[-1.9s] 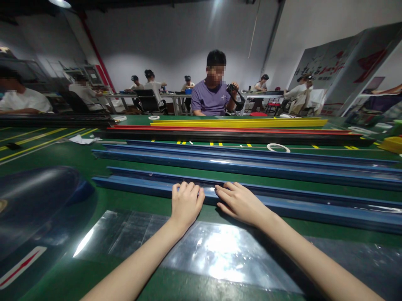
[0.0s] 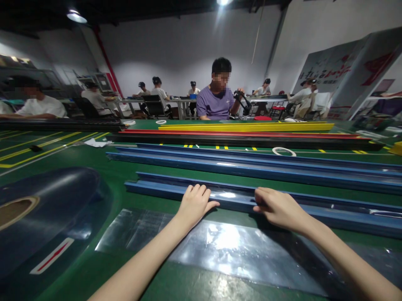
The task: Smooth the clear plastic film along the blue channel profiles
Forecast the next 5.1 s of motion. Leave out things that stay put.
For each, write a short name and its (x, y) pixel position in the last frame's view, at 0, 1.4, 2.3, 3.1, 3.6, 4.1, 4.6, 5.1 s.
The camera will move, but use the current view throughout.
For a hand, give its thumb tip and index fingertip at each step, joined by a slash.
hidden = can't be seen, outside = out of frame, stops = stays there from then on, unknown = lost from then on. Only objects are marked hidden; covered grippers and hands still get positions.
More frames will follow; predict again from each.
left hand: (218, 204)/(208, 198) (217, 204)/(207, 201) (206, 198)/(199, 195) (175, 185)/(177, 182) (174, 186)/(176, 183) (174, 186)/(177, 184) (173, 185)/(177, 184) (173, 185)/(175, 182)
right hand: (257, 205)/(261, 206) (254, 207)/(259, 207) (242, 206)/(242, 204) (226, 203)/(227, 202) stops

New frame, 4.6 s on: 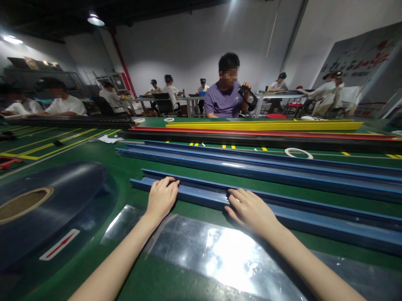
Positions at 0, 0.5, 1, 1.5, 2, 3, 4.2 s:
right hand: (227, 207)/(230, 206) (227, 207)/(230, 206) (227, 207)/(230, 206) (227, 207)/(230, 207) (233, 211)/(221, 196) (234, 213)/(216, 196) (225, 214)/(215, 195)

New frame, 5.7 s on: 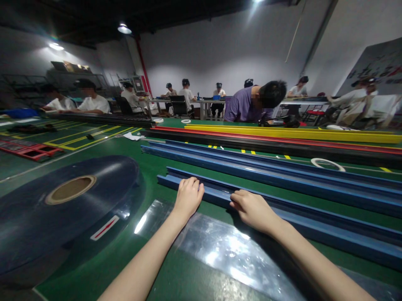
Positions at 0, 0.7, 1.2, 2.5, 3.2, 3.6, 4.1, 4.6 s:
long blue channel profile: (286, 217) (287, 217) (285, 215) (269, 215) (258, 213) (261, 213) (264, 212) (287, 219)
left hand: (202, 185)/(201, 183) (200, 184)/(199, 187) (172, 178)/(172, 175) (158, 178)/(163, 180) (158, 178)/(161, 184) (158, 179)/(160, 183) (158, 179)/(159, 181) (208, 189)/(209, 180)
right hand: (233, 203)/(235, 209) (226, 203)/(225, 199) (220, 199)/(220, 203) (199, 200)/(202, 203) (177, 192)/(180, 194) (168, 190)/(170, 190) (186, 192)/(182, 189) (292, 231)/(282, 205)

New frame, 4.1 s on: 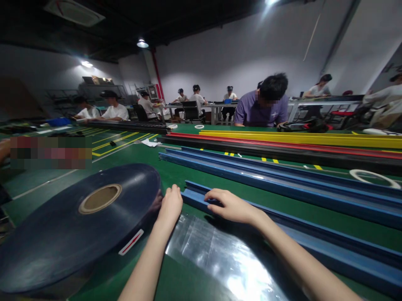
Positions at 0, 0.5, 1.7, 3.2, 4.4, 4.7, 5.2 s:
long blue channel profile: (300, 237) (339, 252) (349, 243) (320, 203) (330, 207) stops
left hand: (177, 189)/(178, 191) (232, 205)/(232, 194) (290, 234)/(281, 203) (227, 184)/(222, 167) (294, 171)/(281, 164) stops
right hand: (209, 206)/(204, 202) (343, 267)/(324, 230) (365, 262)/(349, 225) (344, 218)/(338, 192) (310, 175)/(311, 171) (306, 175)/(310, 169) (309, 175)/(315, 172)

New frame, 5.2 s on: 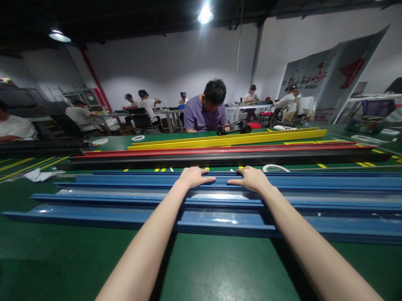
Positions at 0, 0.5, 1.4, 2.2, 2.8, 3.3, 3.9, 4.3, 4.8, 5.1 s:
long blue channel profile: (231, 180) (235, 175) (317, 285) outside (265, 296) (224, 280) (217, 277) (216, 277) (145, 281) (147, 265)
left hand: (216, 179)/(209, 172) (217, 180)/(210, 158) outside/(263, 211) outside/(281, 257) (242, 282)/(218, 231) (184, 275)/(175, 231) (126, 263)/(132, 226) (118, 262)/(130, 227) (200, 278)/(208, 249) (214, 253)/(212, 232)
right hand: (228, 182)/(237, 174) (237, 179)/(246, 163) (345, 279)/(348, 223) outside/(381, 280) (277, 291)/(289, 254) (213, 285)/(232, 249) (320, 266)/(316, 248) (341, 265)/(326, 254) (248, 248)/(251, 252) (224, 247)/(229, 247)

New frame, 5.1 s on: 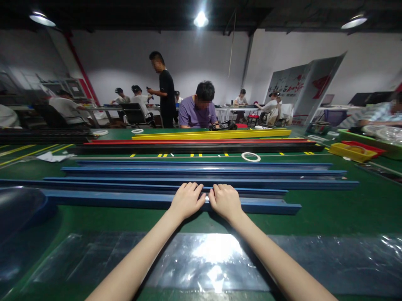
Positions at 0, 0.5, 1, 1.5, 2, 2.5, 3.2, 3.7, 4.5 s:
long blue channel profile: (166, 196) (149, 196) (149, 197) (154, 197) stops
clear plastic film strip: (245, 262) (245, 262) (245, 262) (245, 262) (249, 255) (255, 215) (252, 211) (253, 206) (249, 202)
left hand: (205, 194)/(204, 187) (178, 193)/(180, 186) (176, 194)/(180, 186) (186, 259)/(186, 239) (184, 251)/(183, 237) (160, 220)/(159, 223) (140, 183)/(144, 180) (175, 197)/(179, 191) (217, 213)/(218, 203)
right hand: (211, 190)/(214, 194) (249, 187)/(249, 193) (256, 203)/(252, 190) (259, 256)/(260, 240) (254, 240)/(260, 240) (266, 206)/(261, 204) (253, 210)/(247, 195) (245, 214)/(241, 196) (266, 208)/(267, 211)

